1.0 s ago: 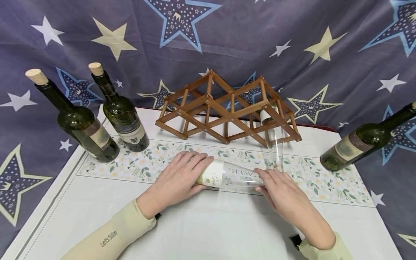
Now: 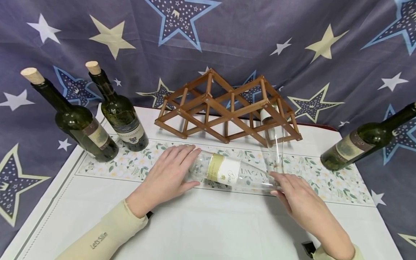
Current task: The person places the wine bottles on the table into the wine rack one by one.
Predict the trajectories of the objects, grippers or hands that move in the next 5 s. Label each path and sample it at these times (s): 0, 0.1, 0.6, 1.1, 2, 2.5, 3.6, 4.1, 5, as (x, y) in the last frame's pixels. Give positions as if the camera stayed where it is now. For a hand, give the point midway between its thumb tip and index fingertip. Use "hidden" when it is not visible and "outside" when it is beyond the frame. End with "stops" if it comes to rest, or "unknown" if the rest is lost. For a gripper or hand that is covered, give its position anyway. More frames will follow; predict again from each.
clear wine bottle with white and yellow-green label: (239, 173) (242, 173) (253, 167) (267, 161) (283, 155) (283, 153) (268, 143) (264, 138) (259, 128)
left hand: (195, 166) (193, 165) (187, 166) (183, 166) (177, 169) (177, 168) (180, 166) (180, 167) unknown
right hand: (265, 180) (266, 180) (279, 181) (291, 181) (301, 180) (299, 179) (277, 174) (269, 166) (260, 153)

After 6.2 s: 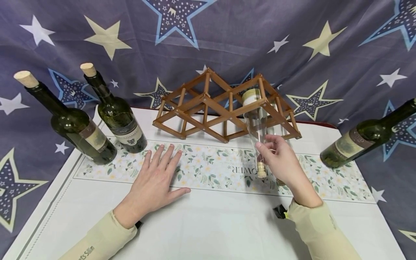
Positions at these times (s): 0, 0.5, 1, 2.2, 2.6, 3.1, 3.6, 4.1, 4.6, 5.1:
right hand: (255, 139) (254, 136) (254, 135) (271, 136) (283, 137) (302, 142) (318, 145) (331, 148) (345, 145) (355, 142)

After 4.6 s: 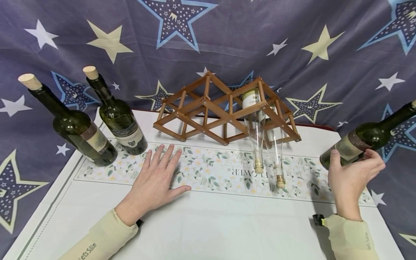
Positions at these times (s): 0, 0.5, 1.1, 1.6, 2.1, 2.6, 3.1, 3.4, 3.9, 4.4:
green wine bottle with brown and cream label: (361, 141) (361, 141) (360, 142) (360, 141) (361, 141) (360, 136) (351, 130) (344, 128) (328, 126) (309, 128)
left hand: (180, 168) (180, 168) (181, 168) (181, 169) (181, 168) (181, 166) (183, 162) (185, 159) (186, 156) (187, 152)
right hand: (344, 148) (354, 144) (356, 143) (349, 145) (348, 145) (346, 141) (340, 136) (334, 133) (325, 132) (311, 131)

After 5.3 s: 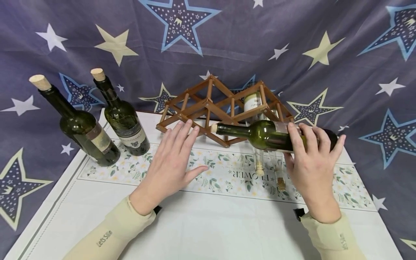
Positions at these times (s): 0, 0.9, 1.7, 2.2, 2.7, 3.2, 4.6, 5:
green wine bottle with brown and cream label: (278, 136) (249, 145) (239, 149) (232, 150) (221, 152) (210, 153) (206, 166) (209, 166)
left hand: (198, 149) (213, 151) (205, 152) (197, 154) (186, 156) (178, 161) (183, 190) (188, 190)
right hand: (283, 138) (257, 143) (249, 146) (243, 150) (254, 147) (271, 147) (292, 155) (292, 156)

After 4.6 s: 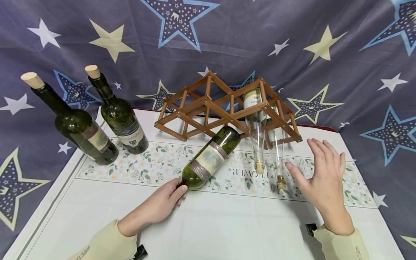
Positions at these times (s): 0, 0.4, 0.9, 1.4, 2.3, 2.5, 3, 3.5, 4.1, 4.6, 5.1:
green wine bottle with brown and cream label: (205, 165) (209, 164) (212, 162) (216, 159) (223, 153) (224, 152) (226, 147) (227, 144) (228, 139) (228, 135) (228, 132)
left hand: (182, 188) (187, 188) (193, 188) (201, 186) (215, 183) (216, 182) (221, 177) (223, 171) (224, 164) (227, 160) (227, 156)

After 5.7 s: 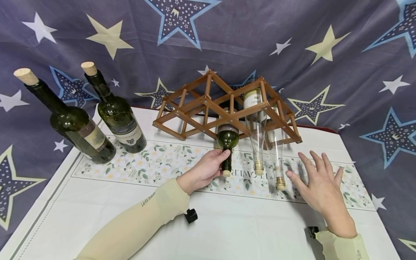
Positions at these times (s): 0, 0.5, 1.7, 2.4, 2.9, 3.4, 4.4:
left hand: (225, 153) (225, 151) (215, 151) (205, 153) (194, 151) (181, 147) (136, 124)

